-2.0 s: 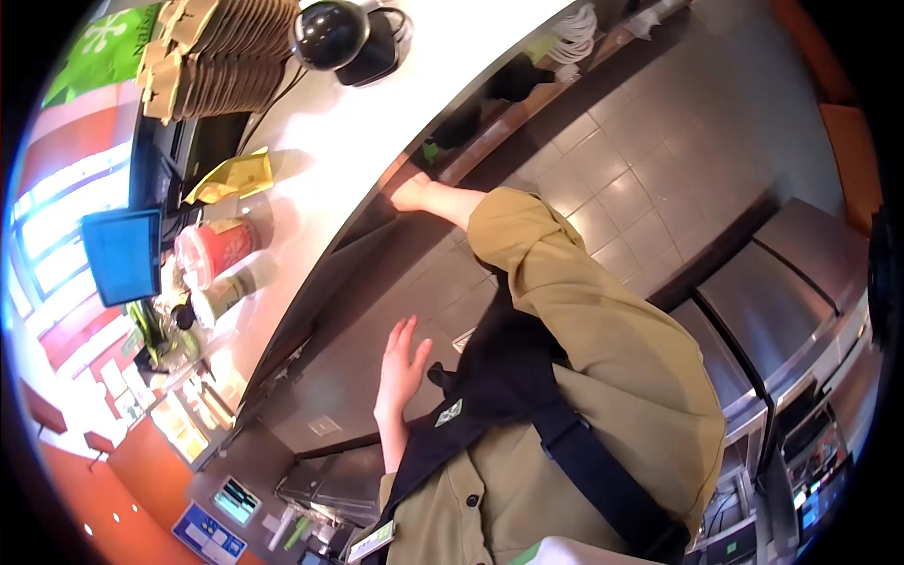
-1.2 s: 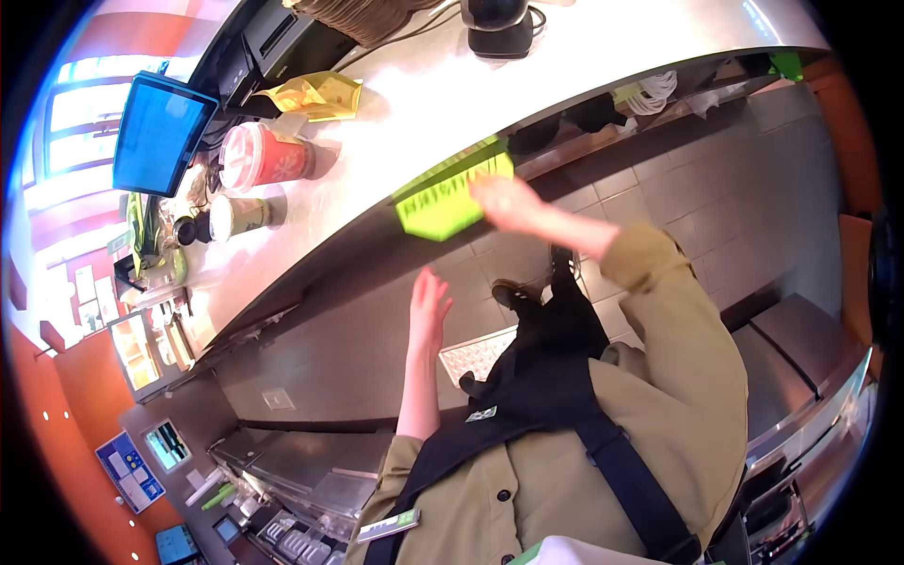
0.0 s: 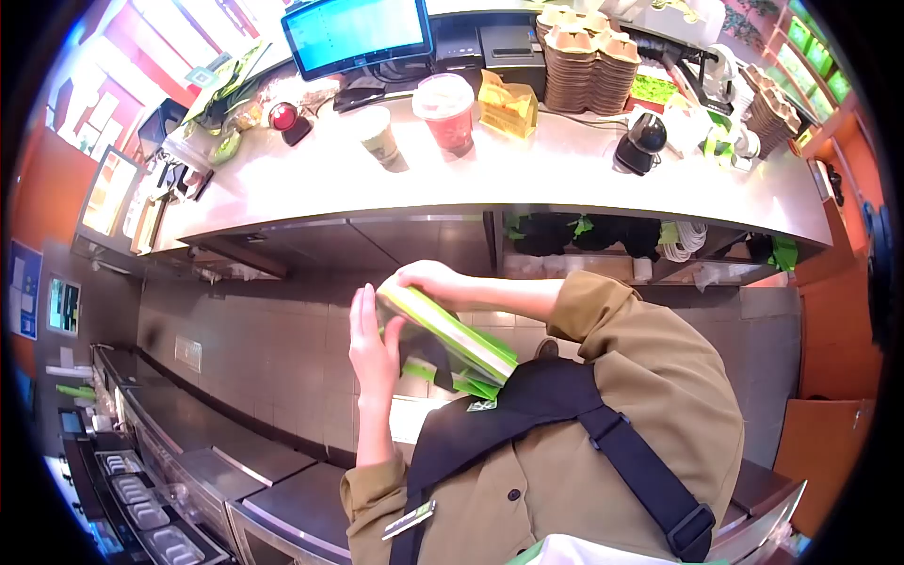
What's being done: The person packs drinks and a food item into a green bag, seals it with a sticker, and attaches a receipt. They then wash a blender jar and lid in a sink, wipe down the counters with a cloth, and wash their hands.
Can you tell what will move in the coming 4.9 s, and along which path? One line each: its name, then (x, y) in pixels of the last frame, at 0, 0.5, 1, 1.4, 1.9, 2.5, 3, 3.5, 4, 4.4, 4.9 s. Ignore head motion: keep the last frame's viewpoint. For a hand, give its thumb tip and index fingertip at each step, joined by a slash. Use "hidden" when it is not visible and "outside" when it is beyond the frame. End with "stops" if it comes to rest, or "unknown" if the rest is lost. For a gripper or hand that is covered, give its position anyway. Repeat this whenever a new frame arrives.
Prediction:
green insulated bag: (449, 339) (421, 316) (433, 382) (450, 324) (462, 297) (467, 288) (470, 281) (407, 359) (452, 311) (428, 338) (331, 263)
cardboard two-cup carrier: (562, 31) (562, 31) (561, 31) (586, 8) outside (584, 149) (575, 191) (528, 159) (467, 123) (410, 95) (410, 95)
left hand: (396, 316)/(375, 290) (363, 313)/(372, 303) (431, 354)/(422, 347) (437, 356)/(422, 342) (444, 338)/(427, 319) (452, 322)/(436, 302) (457, 325)/(439, 304) (456, 388)/(452, 379) (486, 385)/(485, 378) (385, 372)/(371, 337) (282, 329)/(251, 291)
right hand: (396, 282)/(389, 290) (434, 221)/(433, 213) (542, 5)/(566, 1) outside outside (618, 220)/(606, 220) (569, 192)/(555, 178) (443, 335)/(437, 337) (459, 343)/(456, 336) (406, 256)/(395, 258) (438, 77)/(440, 89)

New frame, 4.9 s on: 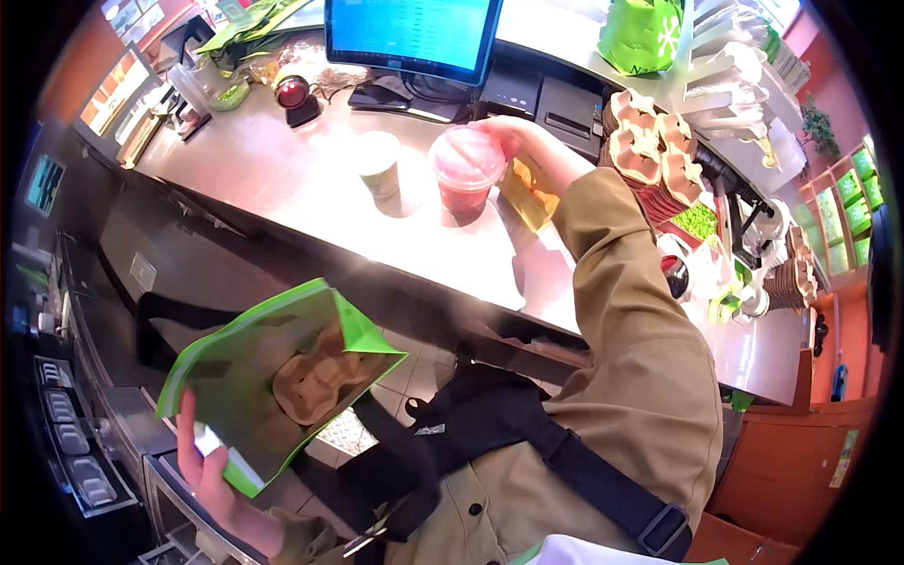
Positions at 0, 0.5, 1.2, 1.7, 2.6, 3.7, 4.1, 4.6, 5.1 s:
green insulated bag: (275, 381) (321, 275) (422, 130) (411, 154) (434, 122) (431, 116) (442, 112) (423, 132) (388, 173)
large pink drink cup: (466, 169) (470, 162) outside (429, 97) (433, 139) (497, 181) (506, 180) (510, 170) (510, 170)
left hand: (221, 455)/(189, 393) (228, 335)/(214, 265) (387, 174)/(396, 107) (388, 204)/(398, 107) (377, 173)/(401, 101) (362, 166)/(400, 110) (382, 161)/(411, 102) (412, 156)/(423, 119) (424, 157)/(430, 126)

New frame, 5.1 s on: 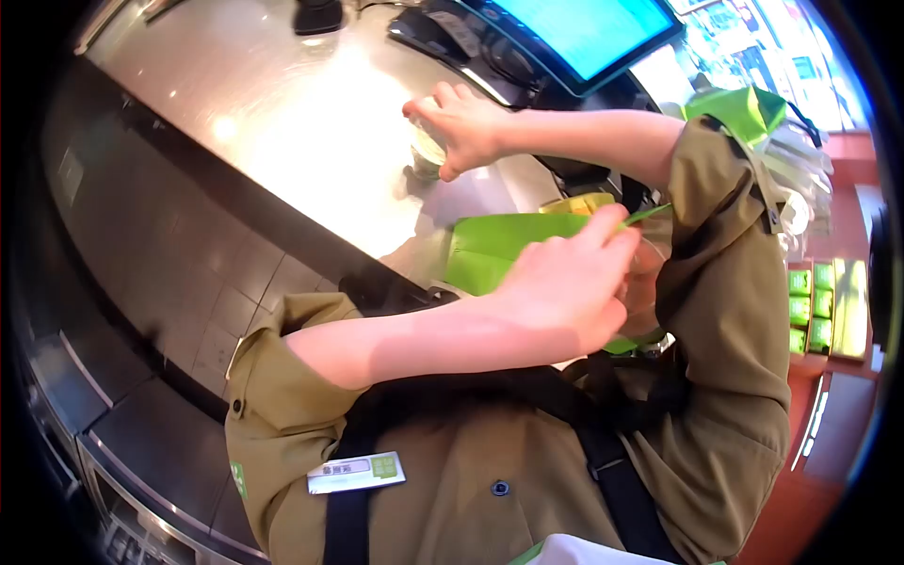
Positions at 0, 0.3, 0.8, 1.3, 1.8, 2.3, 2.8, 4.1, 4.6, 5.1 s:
green insulated bag: (530, 261) (649, 248) (628, 257) (637, 245) (642, 248) (641, 239) (640, 240) (656, 257) (659, 247) (673, 241)
large pink drink cup: (640, 282) (640, 282) (640, 282) (640, 282) (640, 282) (640, 282) (640, 282) (614, 272) (631, 270) (634, 271)
small pale green drink cup: (429, 148) (720, 130) (612, 260) (520, 241) (508, 256) (500, 287) (505, 279) (541, 257) stops
left hand: (608, 291)/(622, 241) (610, 216)/(631, 192) (560, 254)/(608, 187) (572, 236)/(614, 167) (553, 244)/(618, 192) (558, 248)/(622, 201) (615, 258)/(602, 180) (605, 233)/(637, 187) (620, 213)/(648, 178) (624, 194)/(655, 161)
right hand: (451, 166)/(410, 107) (740, 231)/(721, 133) (630, 308)/(643, 211) (536, 282)/(533, 202) (528, 300)/(523, 224) (522, 289)/(491, 244) (546, 288)/(504, 247) (661, 284)/(661, 266) (659, 269)/(660, 254) (652, 285)/(646, 261)

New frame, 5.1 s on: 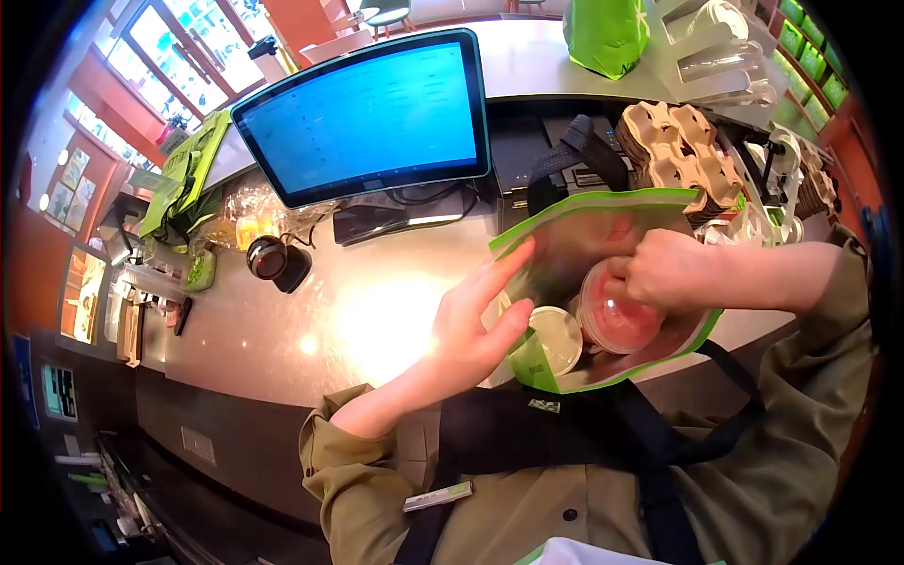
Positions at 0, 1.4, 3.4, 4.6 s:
green insulated bag: (600, 290) (585, 326) (608, 298) (548, 269)
green wrapped straws: hidden outside (701, 63) (547, 285)
left hand: (519, 305)/(526, 242) (472, 327)/(470, 310) (534, 311)/(533, 275) (503, 272)/(517, 214)
right hand: (651, 294)/(628, 281) outside unknown

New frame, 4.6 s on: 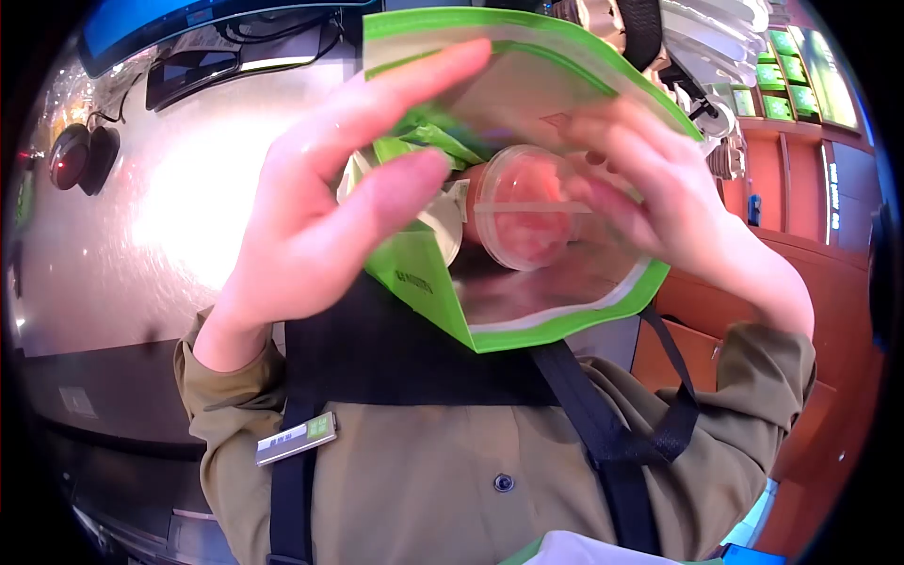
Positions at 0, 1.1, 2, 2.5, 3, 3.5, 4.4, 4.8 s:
green insulated bag: (516, 184) (555, 176) (561, 191) (563, 212) (566, 231) (421, 190) (575, 185) (573, 203)
left hand: (418, 174)/(459, 55) (490, 168)/(502, 77) (487, 168)/(519, 89) (443, 111)/(435, 29) (418, 132)/(422, 124) (269, 107)/(263, 77) (495, 298)/(482, 228) (459, 253)/(471, 240)
right hand: (573, 194)/(565, 142) (611, 242)/(606, 232) (618, 228)/(607, 218) (615, 182)/(613, 139) (544, 115)/(569, 94) (709, 171)/(702, 174) (634, 240)/(641, 218) (634, 190)/(647, 187)

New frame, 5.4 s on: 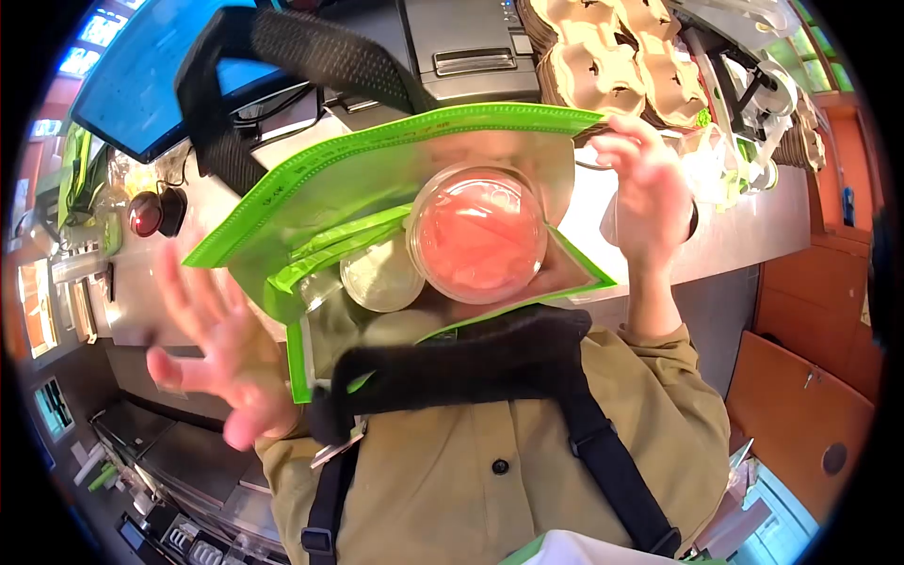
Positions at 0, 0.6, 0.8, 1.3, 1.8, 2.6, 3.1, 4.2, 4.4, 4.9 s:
green insulated bag: (417, 233) (340, 283) (298, 308) (352, 323) (296, 377) (329, 333) (392, 321) (392, 289) (395, 285) (376, 298)
yellow paper food pouch: (529, 126) (645, 94) (697, 86) (541, 117) (447, 253) (353, 342) (353, 264) (372, 305) (372, 305) (338, 263)
left hand: (226, 463)/(132, 352) (249, 349)/(256, 294) (276, 390)/(264, 375) (311, 331)/(301, 288) (247, 358)/(243, 341) (273, 346)/(303, 332) (400, 430)/(402, 340) (387, 432)/(283, 337) (376, 433)/(297, 334) (367, 385)/(317, 334)
right hand: (675, 178)/(630, 174) (529, 163)/(524, 145) (746, 174)/(752, 143) (709, 269)/(745, 182) (494, 252)/(508, 254) (418, 411)/(423, 384) (534, 463)/(523, 353) (553, 324)/(560, 275) (604, 377)/(591, 316) (408, 361)/(396, 339)

